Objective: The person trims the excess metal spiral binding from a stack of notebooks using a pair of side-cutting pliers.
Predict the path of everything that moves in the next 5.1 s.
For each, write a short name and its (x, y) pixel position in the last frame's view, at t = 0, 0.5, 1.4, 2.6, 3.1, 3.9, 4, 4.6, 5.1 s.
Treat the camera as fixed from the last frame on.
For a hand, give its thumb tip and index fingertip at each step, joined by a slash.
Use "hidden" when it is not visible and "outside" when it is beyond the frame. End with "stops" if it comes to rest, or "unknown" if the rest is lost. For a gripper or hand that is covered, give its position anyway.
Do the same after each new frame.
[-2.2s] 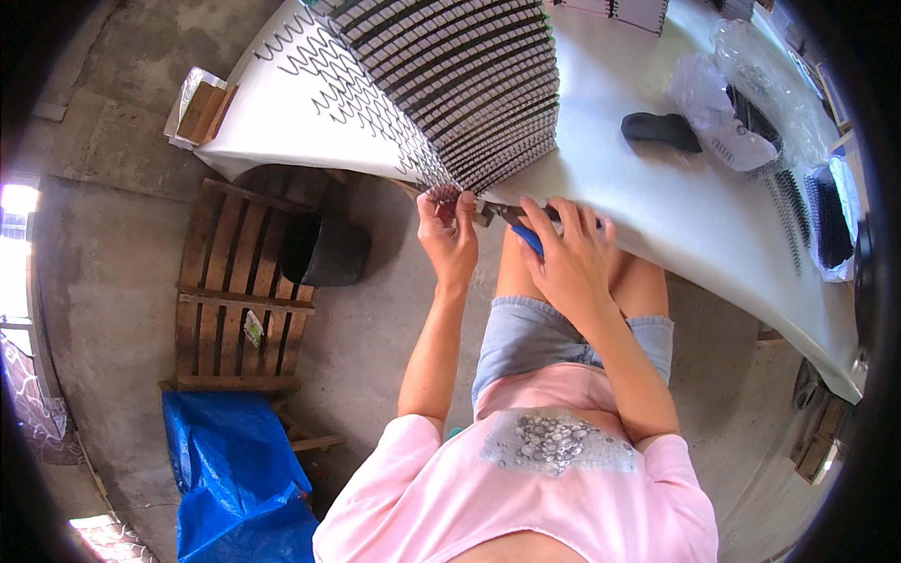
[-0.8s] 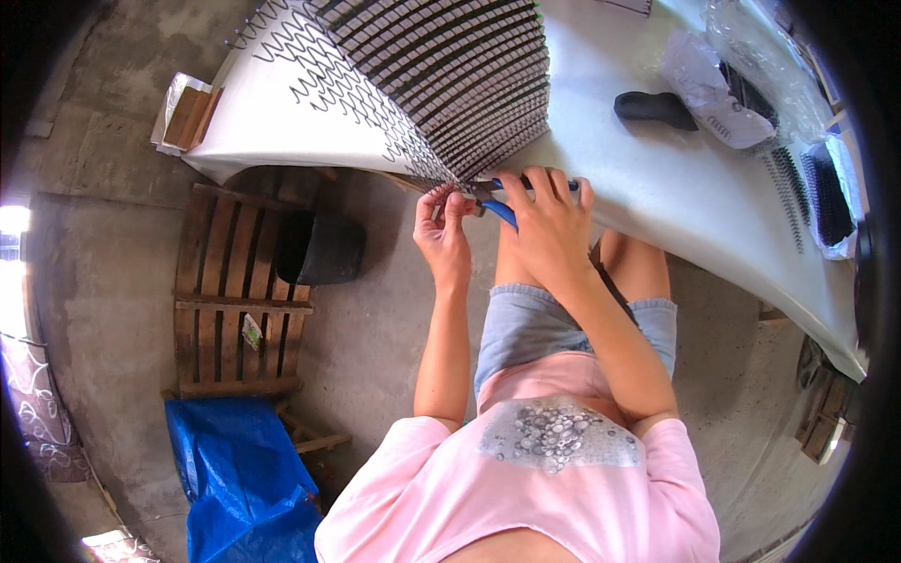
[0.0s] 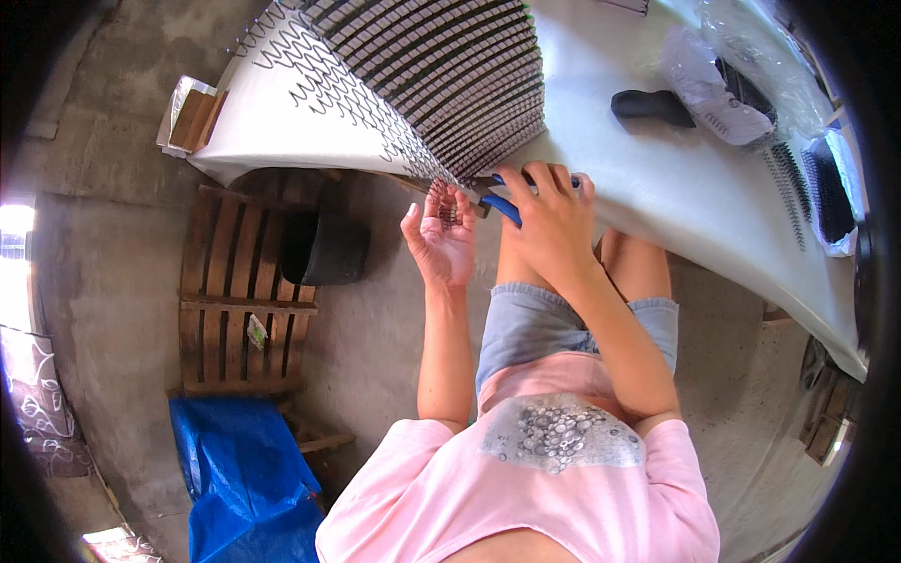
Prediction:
blue-handled side-cutting pliers: (493, 194) (495, 198) (489, 192) (486, 190) (485, 182) (491, 179) (487, 177) (489, 177) (480, 177)
bunch of black spiral wire offcuts: (449, 214) (435, 210) (439, 216) (429, 203) (429, 206) (435, 202) (433, 196) (416, 197) (425, 197)
left hand: (410, 206)/(437, 184) (431, 188)/(439, 183) (437, 194)/(441, 188) (428, 180)/(432, 173) (433, 184)/(431, 173) (397, 188)/(417, 172) (402, 179)/(415, 164) (423, 173)/(423, 162) (413, 175)/(412, 161)
right hand: (509, 210)/(506, 175) (513, 215)/(505, 184) (512, 203)/(503, 180) (508, 208)/(500, 183) (506, 201)/(494, 158) (506, 192)/(500, 155) (504, 193)/(496, 154) (507, 195)/(498, 151) (498, 196)/(490, 163)

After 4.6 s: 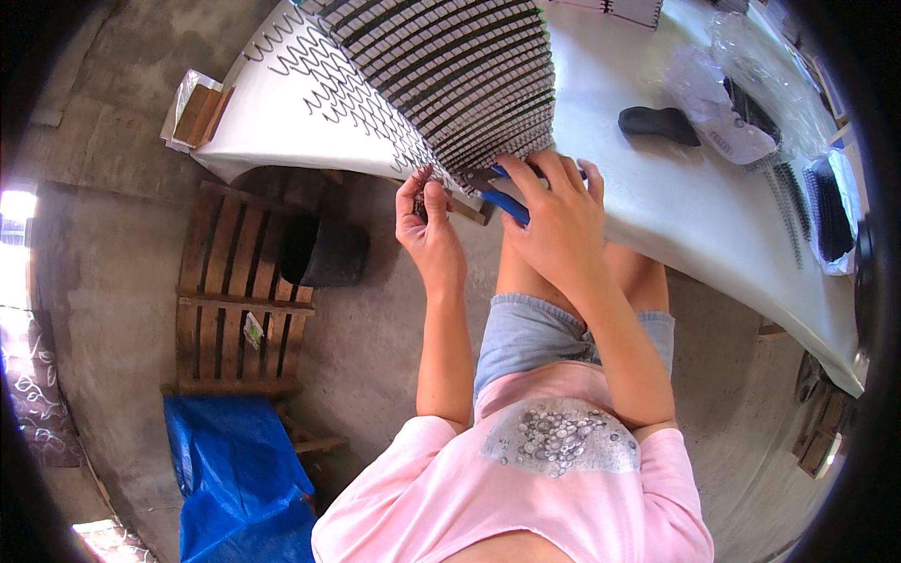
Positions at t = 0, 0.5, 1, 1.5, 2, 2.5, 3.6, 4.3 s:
blue-handled side-cutting pliers: (496, 189) (486, 188) (484, 182) (488, 186) (482, 174) (487, 173) (490, 136) (491, 166)
bunch of black spiral wire offcuts: (422, 205) (431, 206) (440, 206) (439, 203) (421, 192) (434, 198) (411, 186) (411, 186)
left hand: (430, 182)/(430, 170) (420, 184)/(419, 169) (416, 178)/(420, 164) (413, 178)/(418, 167) (429, 173)/(427, 158) (406, 178)/(416, 162) (421, 166)/(412, 146) (423, 163)/(423, 148)
right hand: (513, 206)/(506, 163) (503, 207)/(497, 174) (505, 200)/(498, 154) (503, 203)/(494, 170) (502, 196)/(494, 155) (507, 196)/(499, 149) (475, 156)/(476, 119) (504, 186)/(497, 137)

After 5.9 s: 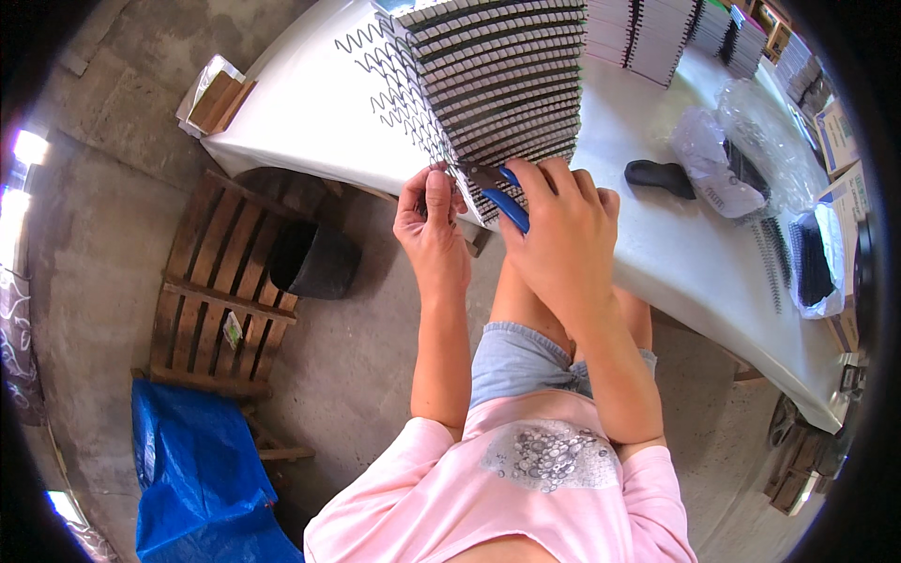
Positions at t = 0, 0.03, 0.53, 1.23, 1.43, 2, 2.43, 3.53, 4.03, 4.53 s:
blue-handled side-cutting pliers: (497, 187) (497, 187) (517, 179) (508, 183) (511, 171) (497, 171) (487, 171) (698, 313) (651, 299) (519, 177)
bunch of black spiral wire offcuts: (424, 204) (424, 204) (419, 196) (406, 201) (429, 200) (421, 195) (415, 208) hidden hidden hidden
left hand: (430, 175)/(442, 166) (430, 175)/(442, 167) (431, 168)/(428, 151) (420, 174)/(421, 166) (414, 175)/(412, 156) (432, 163)/(430, 150) (427, 173)/(416, 165) (785, 133)/(760, 122) (613, 272)/(594, 242) (435, 139)/(431, 126)
right hand: (510, 210)/(518, 172) (510, 210)/(517, 171) (528, 206)/(532, 158) (521, 210)/(521, 165) (520, 198)/(525, 148) (523, 192)/(515, 161) (518, 189)/(506, 157) (684, 325)/(708, 291) (638, 313)/(652, 273) (524, 210)/(523, 144)

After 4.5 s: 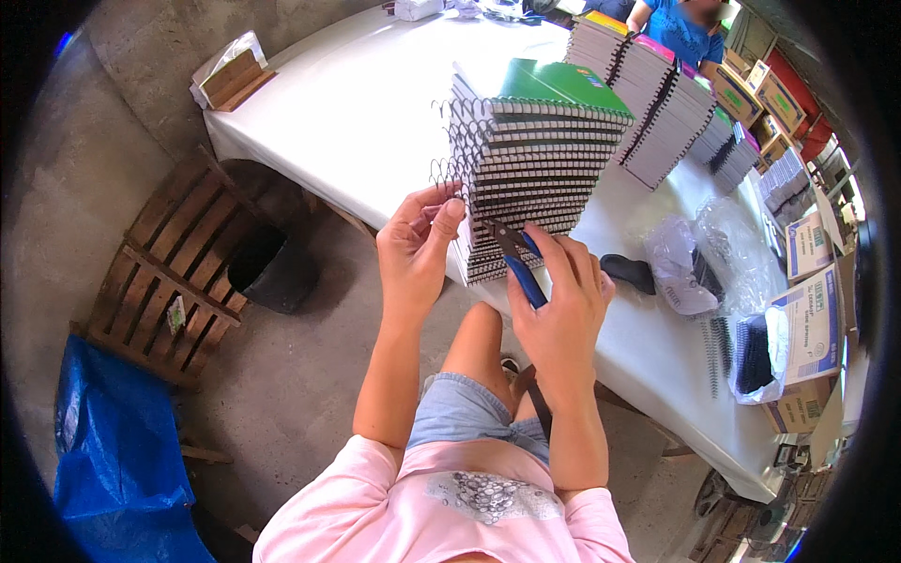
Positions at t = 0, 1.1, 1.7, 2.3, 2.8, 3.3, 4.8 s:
blue-handled side-cutting pliers: (518, 255) (513, 245) (506, 238) (517, 229) (502, 223) (517, 218) (515, 204)
bunch of black spiral wire offcuts: hidden hidden hidden (418, 220) (425, 204) (428, 196) (428, 180)
left hand: (460, 204)/(455, 188) (458, 203)/(457, 189) (463, 216)/(454, 198) (389, 193)/(417, 180) (451, 177)/(441, 185) (452, 178)/(438, 174) (445, 159)/(448, 142)
right hand: (514, 283)/(531, 228) (520, 272)/(527, 224) (511, 269)/(520, 221) (519, 261)/(538, 208) (506, 254)/(523, 206) (521, 246)/(540, 201) (519, 236)/(541, 186)

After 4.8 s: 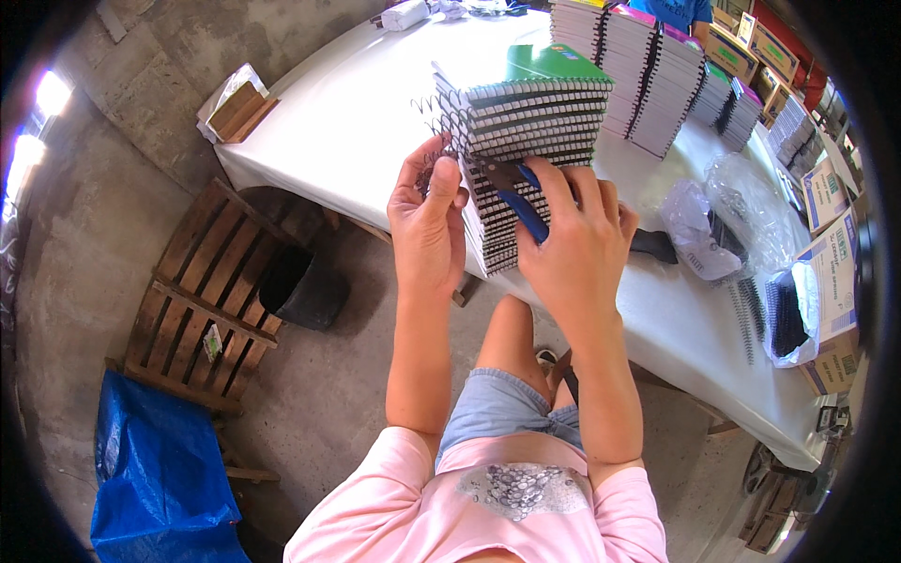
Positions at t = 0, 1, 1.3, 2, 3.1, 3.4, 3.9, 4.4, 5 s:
blue-handled side-cutting pliers: (515, 187) (513, 184) (513, 189) (522, 176) (528, 174) (527, 163) (520, 169) (628, 263) (705, 348)
bunch of black spiral wire offcuts: (427, 177) (429, 187) (431, 196) (418, 171) (407, 182) (423, 177) (421, 179) (596, 256) hidden
left hand: (438, 154)/(441, 139) (458, 164)/(451, 151) (451, 171)/(441, 160) (435, 154)/(423, 131) (445, 147)/(416, 123) (455, 143)/(452, 123) (448, 146)/(436, 134) (583, 234)/(602, 214) (788, 172)/(771, 153)
right hand: (525, 219)/(536, 165) (520, 214)/(533, 166) (529, 213)/(528, 173) (531, 204)/(546, 147) (549, 202)/(550, 150) (547, 193)/(553, 137) (538, 193)/(538, 148) (617, 275)/(641, 235) (694, 353)/(713, 331)

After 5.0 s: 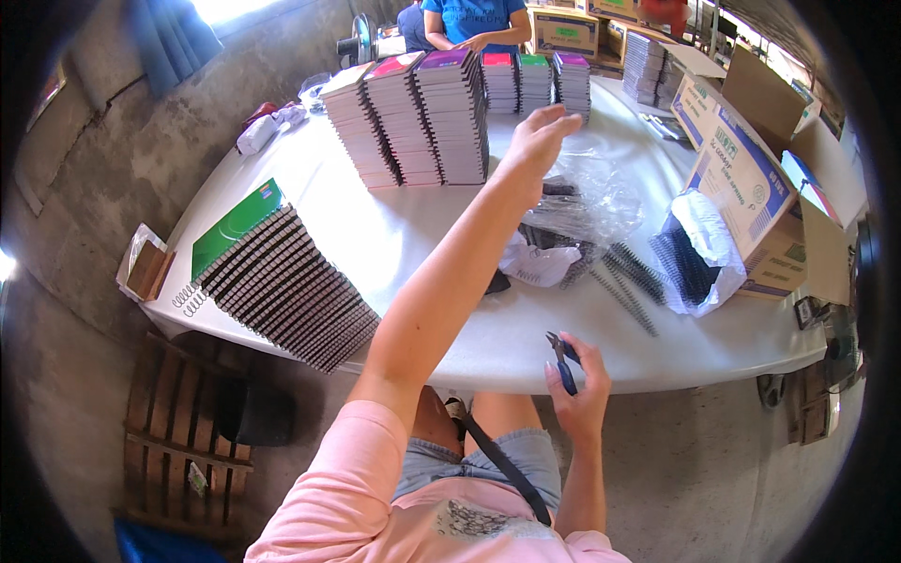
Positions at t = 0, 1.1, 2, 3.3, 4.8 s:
blue-handled side-cutting pliers: (563, 358) (276, 288) (270, 290) (261, 284) (492, 374)
small bunch of black spiral wire offcuts: hidden (204, 283) (210, 287) (215, 287) (426, 310)
left hand: (582, 123)/(568, 114) (214, 290)/(189, 270) (217, 294)/(204, 281) (221, 298)/(205, 286) (428, 327)/(412, 304)
right hand: (552, 368)/(565, 337) (293, 310)/(266, 262) (291, 305)/(268, 266) (281, 303)/(259, 260) (491, 386)/(487, 354)

